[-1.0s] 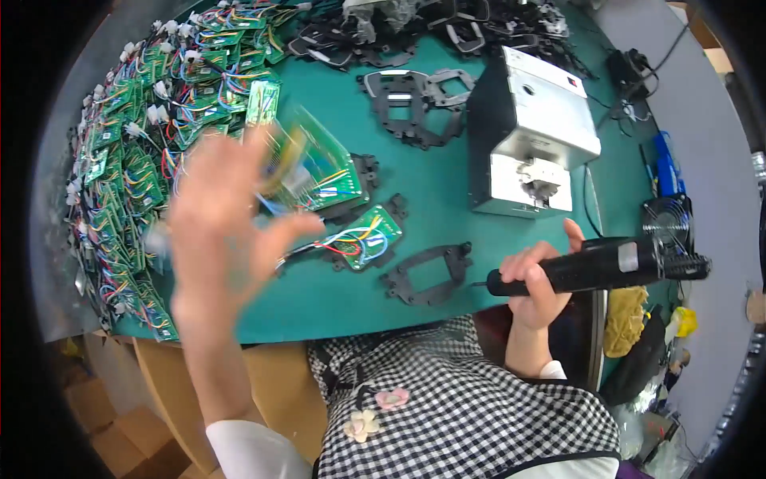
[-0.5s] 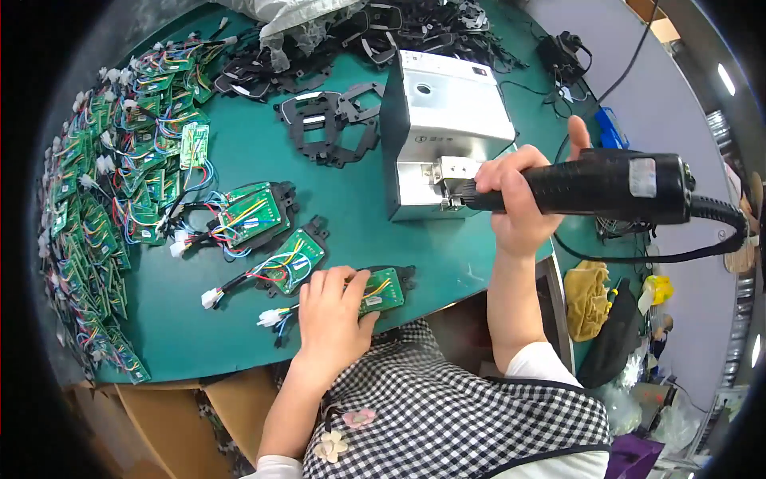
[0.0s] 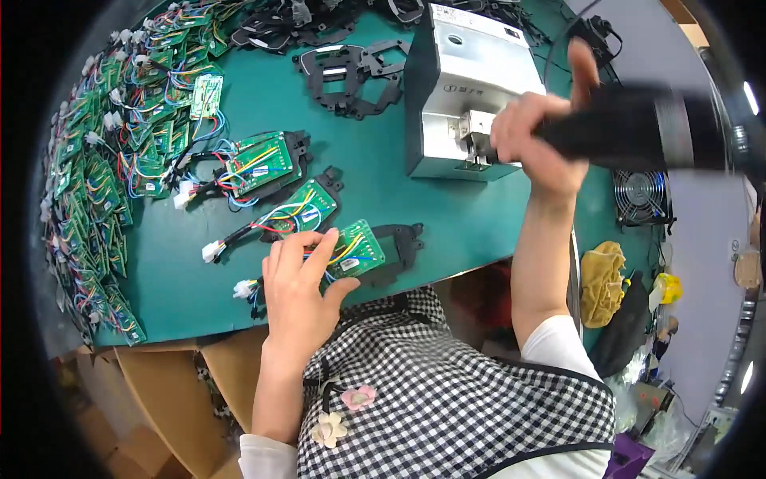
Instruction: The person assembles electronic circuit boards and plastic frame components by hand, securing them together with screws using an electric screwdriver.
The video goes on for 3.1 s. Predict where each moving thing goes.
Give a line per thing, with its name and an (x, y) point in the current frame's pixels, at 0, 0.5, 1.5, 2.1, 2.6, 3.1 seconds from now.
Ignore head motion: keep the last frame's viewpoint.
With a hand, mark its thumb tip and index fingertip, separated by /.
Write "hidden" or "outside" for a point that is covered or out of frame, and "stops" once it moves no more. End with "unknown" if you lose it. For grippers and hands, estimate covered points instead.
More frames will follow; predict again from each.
black electric screwdriver: (622, 129) (559, 190) (625, 133) (536, 204) (605, 186) (558, 207)
green circuit board with colored wires: (353, 250) (383, 253) stops
left hand: (346, 285)/(333, 235) (372, 282)/(372, 238) (373, 281)/(368, 236) (374, 278)/(369, 232) (376, 272)/(363, 235) (372, 283)/(367, 250)
right hand: (522, 142)/(545, 74) (475, 189)/(551, 120) (549, 110)/(613, 76) (443, 225)/(507, 147) (531, 178)/(583, 131) (477, 199)/(559, 118)

